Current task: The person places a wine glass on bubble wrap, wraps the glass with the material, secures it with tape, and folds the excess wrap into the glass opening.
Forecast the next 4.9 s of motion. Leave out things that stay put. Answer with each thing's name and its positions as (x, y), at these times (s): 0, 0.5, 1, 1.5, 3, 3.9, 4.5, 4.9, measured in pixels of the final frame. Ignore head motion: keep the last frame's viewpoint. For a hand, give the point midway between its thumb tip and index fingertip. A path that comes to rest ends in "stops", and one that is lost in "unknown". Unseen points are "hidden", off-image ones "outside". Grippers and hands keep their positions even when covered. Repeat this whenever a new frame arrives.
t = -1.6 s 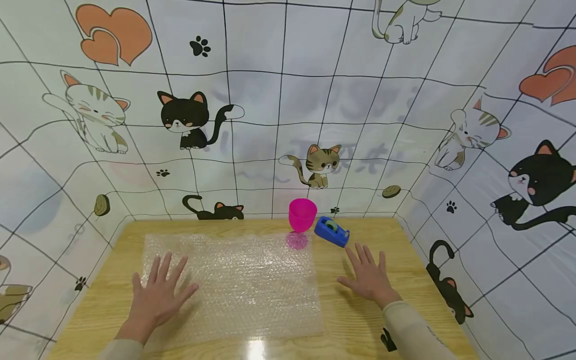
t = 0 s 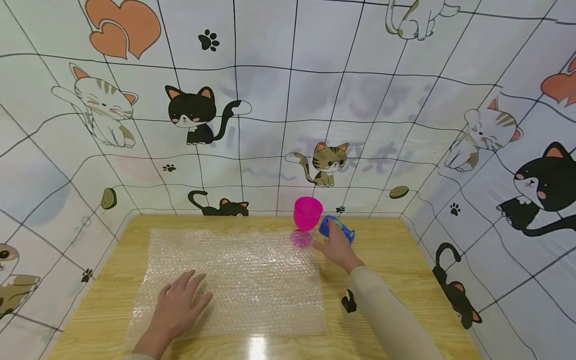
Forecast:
pink plastic wine glass: (306, 221) (307, 220) (306, 218) hidden (328, 205) (317, 215) (308, 225) (302, 234)
clear bubble wrap sheet: (232, 281) (232, 281) (232, 281) (232, 281) (232, 281) (238, 281) (254, 284) (264, 287)
left hand: (211, 285) (211, 287) (204, 287) (197, 289) (194, 293) (193, 290) (204, 291) (212, 293)
right hand: (324, 229) (316, 216) (312, 212) unknown

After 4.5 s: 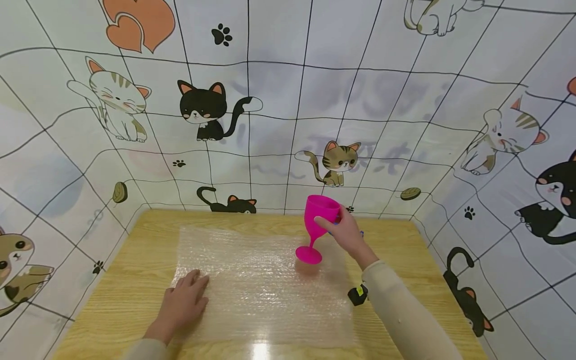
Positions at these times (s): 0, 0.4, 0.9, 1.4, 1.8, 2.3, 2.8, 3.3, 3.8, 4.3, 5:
pink plastic wine glass: (317, 225) (311, 234) (304, 247) (294, 262) (288, 270) (282, 280) (273, 287) (267, 290) (265, 293) stops
clear bubble wrap sheet: (261, 283) (271, 286) (285, 289) (297, 291) (309, 296) (318, 295) (321, 292) (323, 293) (324, 294) stops
left hand: (210, 288) (219, 290) (226, 292) (237, 292) (241, 292) (246, 295) stops
right hand: (325, 212) (319, 218) (311, 230) (300, 242) (292, 248) (283, 258) (275, 265) (270, 272) (268, 275) stops

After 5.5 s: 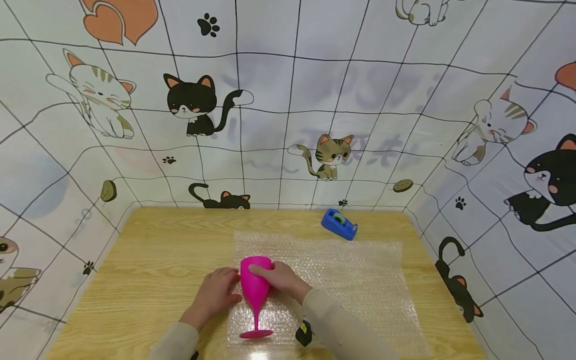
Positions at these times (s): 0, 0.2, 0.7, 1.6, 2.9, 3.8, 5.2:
left hand: (244, 289) (244, 288) (244, 288) (236, 273) (241, 276) (243, 272) (252, 270)
right hand: (260, 273) (260, 272) (261, 272) (262, 274) (262, 273) (262, 275) (274, 272)

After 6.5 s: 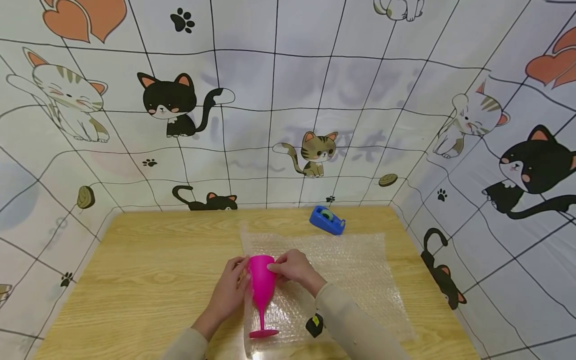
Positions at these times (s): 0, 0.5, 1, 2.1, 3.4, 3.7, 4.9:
left hand: (253, 266) (258, 265) (260, 269) (264, 273) (270, 273) (272, 276) (263, 272)

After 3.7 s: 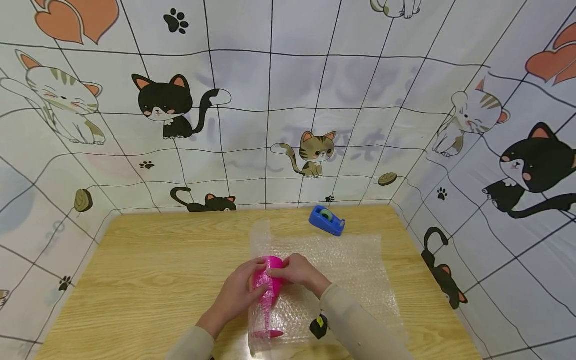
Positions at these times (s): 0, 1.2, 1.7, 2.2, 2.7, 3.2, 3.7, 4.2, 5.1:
clear bubble wrap sheet: (309, 286) (302, 284) (300, 285) (299, 286) (298, 285) (299, 286) (299, 286) (296, 286) (293, 287)

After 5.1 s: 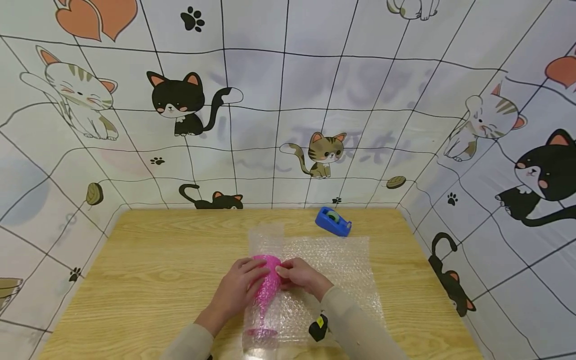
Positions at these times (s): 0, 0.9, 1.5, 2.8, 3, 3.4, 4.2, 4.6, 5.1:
left hand: (271, 275) (258, 267) (261, 269) (263, 268) (263, 268) (264, 268) (255, 262) (251, 261) (255, 264)

